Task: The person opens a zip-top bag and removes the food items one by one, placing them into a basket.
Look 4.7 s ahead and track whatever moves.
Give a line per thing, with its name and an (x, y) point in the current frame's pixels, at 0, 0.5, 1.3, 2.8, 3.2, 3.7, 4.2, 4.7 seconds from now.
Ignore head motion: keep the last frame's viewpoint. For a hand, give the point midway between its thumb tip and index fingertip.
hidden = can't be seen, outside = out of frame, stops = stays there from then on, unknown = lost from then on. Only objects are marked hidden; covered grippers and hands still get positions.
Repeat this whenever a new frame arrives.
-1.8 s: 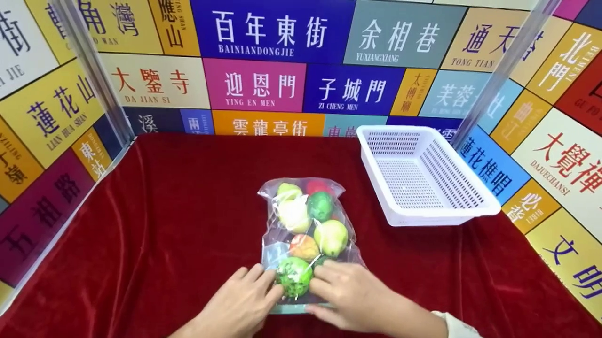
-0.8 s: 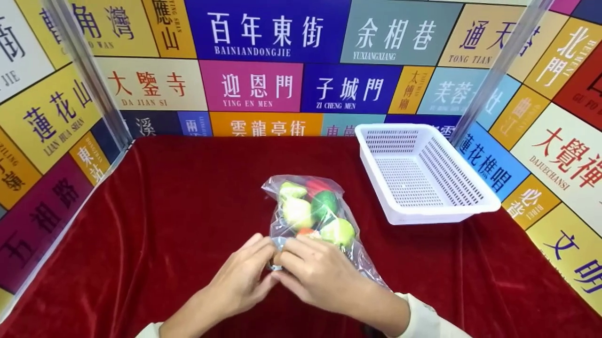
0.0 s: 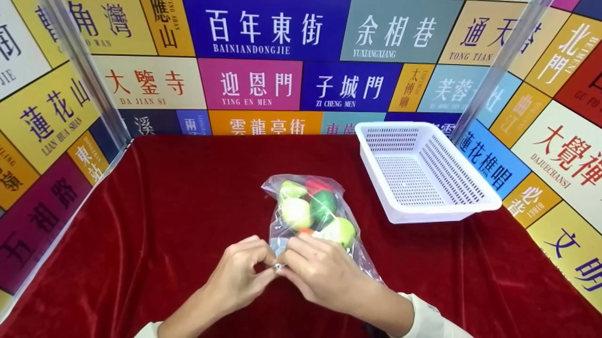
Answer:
clear zip-top bag: (315, 230) (312, 226) (306, 219) (312, 223) (314, 228) (313, 231) (312, 225) (311, 226)
dark green avocado: hidden hidden (335, 252) (344, 236) (338, 247) (338, 247) (338, 247) (330, 256)
bumpy green custard apple: hidden (301, 247) (308, 234) (283, 232) (284, 237) stops
yellow-green pear: (339, 232) (340, 230) (337, 220) (338, 216) (337, 226) stops
left hand: (283, 262) (287, 262) (279, 255) (289, 267) (286, 251) (294, 229) (288, 223) (281, 229)
right hand: (286, 260) (307, 257) (338, 237) (392, 233) (390, 242) (332, 264) (337, 249) (341, 253)

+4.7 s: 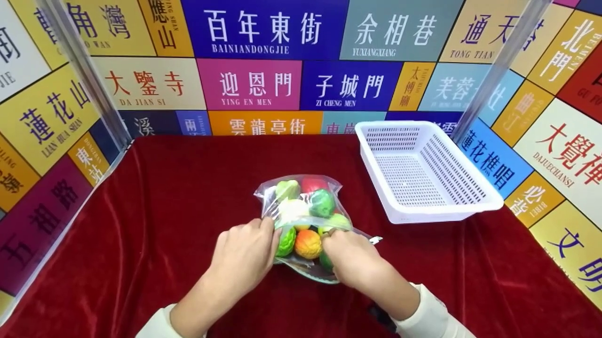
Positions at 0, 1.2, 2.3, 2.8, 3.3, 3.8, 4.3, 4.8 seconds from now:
dark green avocado: (326, 259) (322, 259) (359, 175) (378, 115) (387, 135) (380, 139) (377, 149) (379, 159)
left hand: (279, 230) (276, 243) stops
right hand: (340, 254) (332, 257) (364, 175) (383, 113) (392, 131) (386, 135) (386, 147) (383, 155)

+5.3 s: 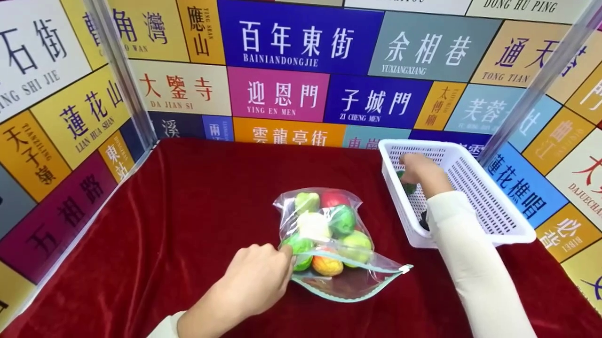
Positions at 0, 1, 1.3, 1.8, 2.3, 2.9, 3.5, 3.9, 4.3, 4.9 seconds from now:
orange-red fruit: (327, 263) (327, 263) (327, 263) (323, 263) (322, 263) (323, 266) (326, 278) (328, 283) (330, 284) (341, 287)
right hand: (406, 168) (361, 261) (336, 280) (329, 265) (330, 257) (335, 255) (335, 272) (335, 275) (337, 279) (342, 289)

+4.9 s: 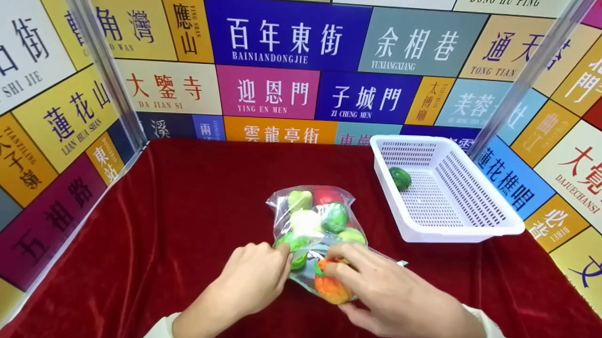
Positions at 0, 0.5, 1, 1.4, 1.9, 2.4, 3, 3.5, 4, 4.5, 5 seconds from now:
orange-red fruit: (333, 283) (363, 210) (403, 172) (408, 186) (408, 199) (408, 206) (404, 201) stops
right hand: (335, 285) (366, 210) (405, 168) (411, 183) (410, 196) (403, 191) (401, 179) (376, 211) (329, 287) (307, 262) (302, 257)

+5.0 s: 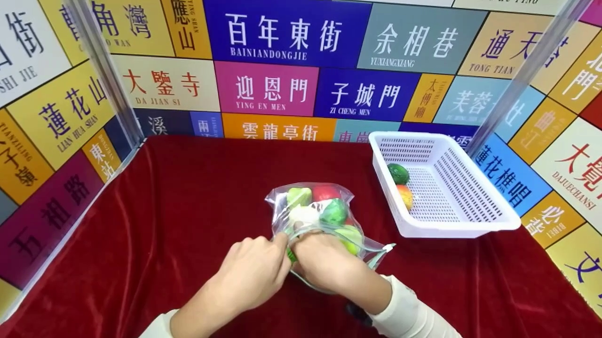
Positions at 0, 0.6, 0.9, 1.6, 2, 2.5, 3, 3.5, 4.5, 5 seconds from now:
bumpy green custard apple: (292, 253) (293, 254) (293, 255) (294, 259) (297, 262) (303, 265) (315, 268) (346, 244) (406, 136) (418, 149)

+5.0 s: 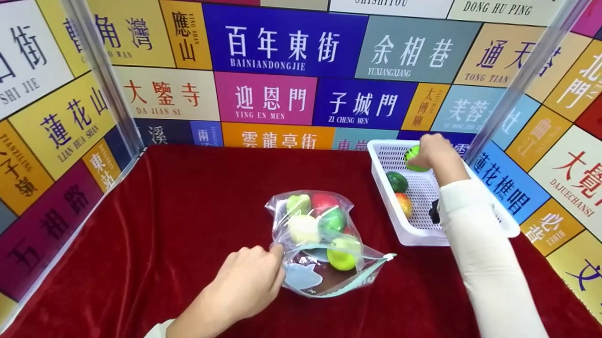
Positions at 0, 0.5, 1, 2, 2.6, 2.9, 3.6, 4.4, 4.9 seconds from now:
bumpy green custard apple: (416, 158) (416, 171) (411, 180) (419, 198) stops
yellow-green pear: (344, 253) (344, 253) (344, 253) (344, 253) (344, 253) (344, 253) hidden hidden (329, 264)
right hand: (419, 157) (421, 169) (417, 178) (394, 144) (354, 235) (335, 289) (329, 258) (336, 251) (340, 252)

